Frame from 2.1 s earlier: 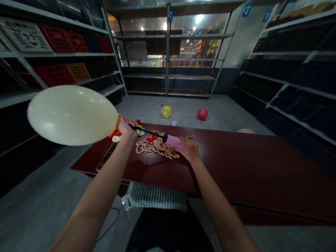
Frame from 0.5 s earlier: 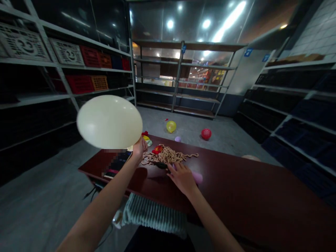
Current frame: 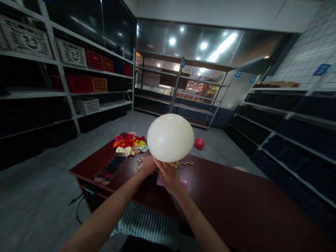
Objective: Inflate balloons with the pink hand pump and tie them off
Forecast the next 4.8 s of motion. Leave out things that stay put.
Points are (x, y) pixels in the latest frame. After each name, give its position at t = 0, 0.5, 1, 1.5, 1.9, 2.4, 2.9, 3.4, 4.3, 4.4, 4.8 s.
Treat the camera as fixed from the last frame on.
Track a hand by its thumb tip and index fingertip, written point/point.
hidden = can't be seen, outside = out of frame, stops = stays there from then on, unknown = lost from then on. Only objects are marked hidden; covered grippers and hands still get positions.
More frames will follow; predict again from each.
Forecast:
cream balloon: (170, 138) (168, 135) (188, 137) (176, 138) (196, 136) (191, 138) (187, 139) (190, 139) (194, 138) (194, 133) (189, 121)
right hand: (162, 170)/(155, 158) (173, 163)/(168, 156) (174, 159)/(171, 155) (175, 160)/(173, 162) (188, 152)/(186, 153) (178, 151)/(176, 150) (176, 153)/(175, 153) (178, 153)/(176, 153) (183, 147)/(181, 147) (185, 142)/(183, 142) (185, 132)/(185, 130)

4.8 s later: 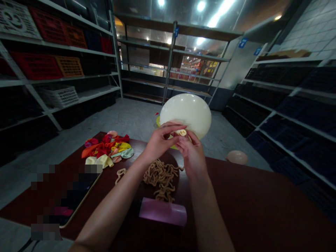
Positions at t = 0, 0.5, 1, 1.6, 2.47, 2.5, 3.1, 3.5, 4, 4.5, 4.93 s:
cream balloon: (186, 116) (184, 122) (183, 127) (173, 129) (175, 134) (175, 134) (182, 128) (186, 125) (186, 131) (169, 132) (180, 134)
short beige string: hidden hidden hidden hidden (182, 134) (182, 134) (166, 144) (170, 144) (186, 139) (200, 145) (194, 147)
left hand: (182, 137)/(188, 128) (177, 129)/(179, 130) (182, 138)/(186, 139) (174, 135)/(179, 135) (172, 128)/(173, 129) (172, 128)/(173, 129) (173, 126)/(174, 127) (178, 130)/(178, 130) (174, 128)/(177, 132) (191, 156)/(196, 156) (184, 144)/(185, 142)
right hand: (180, 134)/(181, 129) (181, 132)/(175, 130) (187, 131)/(176, 129) (181, 134)/(180, 127) (184, 136)/(183, 138) (184, 136)/(183, 138) (164, 145)/(163, 145) (166, 143)/(167, 142) (187, 139)/(190, 146) (196, 135)/(197, 141) (189, 138)/(192, 145)

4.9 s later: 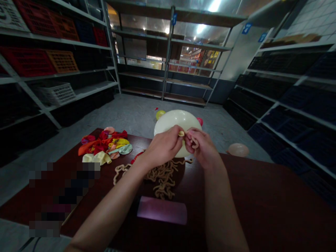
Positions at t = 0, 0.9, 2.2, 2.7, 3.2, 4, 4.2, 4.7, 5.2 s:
cream balloon: (177, 127) (185, 124) (179, 128) (179, 129) (181, 125) (176, 123) (181, 123) (188, 124) (180, 121)
short beige string: (193, 141) (179, 132) (180, 139) (170, 125) (181, 129) (181, 131) (179, 130) (174, 129) (175, 130)
left hand: (183, 139)/(183, 137) (175, 124)/(175, 127) (180, 133)/(181, 133) (176, 121)/(167, 121) (182, 127)/(180, 133) (181, 132)/(182, 131) (180, 130)/(178, 130) (179, 127)/(175, 134) (182, 135)/(181, 129)
right hand: (188, 132)/(191, 139) (186, 133)/(184, 138) (174, 139)/(174, 145) (171, 137)/(172, 138) (182, 129)/(180, 133) (186, 129)/(181, 132) (184, 130)/(179, 132) (180, 132)/(174, 132) (180, 130)/(179, 131)

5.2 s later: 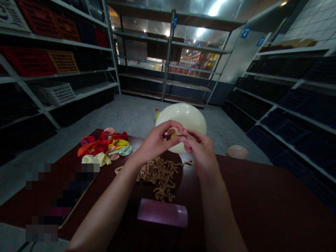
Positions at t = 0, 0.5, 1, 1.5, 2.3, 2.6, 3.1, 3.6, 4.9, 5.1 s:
cream balloon: (181, 123) (187, 117) (182, 122) (178, 123) (187, 123) (186, 122) (187, 106) (192, 110) (206, 113) (226, 113)
short beige string: (176, 132) (175, 132) (176, 142) (175, 141) (183, 129) (172, 131) (162, 134) (175, 132) (180, 137) hidden
left hand: (184, 137)/(182, 131) (181, 132)/(175, 131) (182, 148)/(179, 146) (181, 151)/(179, 140) (181, 133)/(183, 130) (172, 120)/(169, 124) (158, 113)/(160, 121) (176, 122)/(178, 122) (178, 129)/(181, 136) (189, 135)/(193, 136)
right hand: (181, 132)/(180, 133) (181, 133)/(180, 135) (184, 131)/(183, 138) (186, 131)/(184, 138) (183, 133)/(181, 140) (174, 139)/(173, 143) (167, 145)/(168, 150) (182, 135)/(180, 137) (210, 132)/(204, 135) (231, 131)/(221, 133)

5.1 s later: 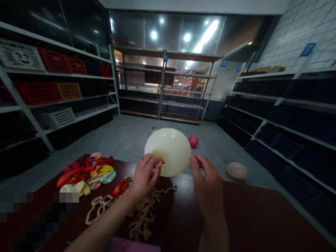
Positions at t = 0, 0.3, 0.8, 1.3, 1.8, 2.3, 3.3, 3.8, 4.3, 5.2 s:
cream balloon: (169, 150) (183, 130) (149, 145) stops
pink hand pump: (135, 246) (135, 246) (135, 246) (135, 246) (127, 246) (155, 219) (154, 219) (152, 224) (151, 225) (149, 224)
red balloon with gold print: (120, 188) (120, 188) (120, 188) (120, 188) (120, 188) (108, 186) (121, 168) (120, 169) (119, 170) (123, 173)
left hand: (159, 163)/(163, 163) (183, 142)/(184, 136) (168, 147)/(169, 138) (108, 185)/(111, 170) (116, 195)/(117, 187) (109, 185)/(110, 186) (122, 170)/(120, 165) (121, 169)/(121, 166) (122, 168)/(117, 166) (129, 173)/(126, 175)
right hand: (193, 159)/(189, 160) (211, 161)/(204, 162) (198, 165)/(192, 168) (135, 230)/(138, 219) outside/(132, 231) (150, 216)/(152, 210) (152, 202)/(145, 213) (149, 208)/(144, 219) stops

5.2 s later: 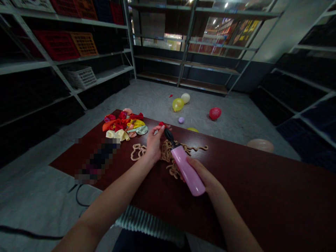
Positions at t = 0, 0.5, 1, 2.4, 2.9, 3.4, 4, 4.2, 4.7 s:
pink hand pump: (186, 168) (187, 171) (189, 172) (185, 172) (181, 161) (180, 151) (193, 150) (189, 151) (179, 153)
red balloon with gold print: (161, 125) (164, 125) (162, 127) (155, 129) (149, 126) (130, 120) (122, 124) (126, 125) (142, 129)
left hand: (165, 126)/(161, 128) (166, 126)/(168, 129) (166, 126)/(170, 128) (163, 120)/(172, 127) (157, 115)/(158, 126) (143, 116)/(146, 115) (129, 114)/(136, 126) (130, 117)/(138, 128) (155, 126)/(155, 136)
right hand: (185, 157)/(178, 163) (186, 159)/(181, 166) (186, 159)/(179, 168) (183, 170)/(177, 166) (177, 164)/(177, 151) (185, 159)/(185, 143) (197, 156)/(198, 146) (194, 157)/(196, 149) (184, 161)/(187, 150)

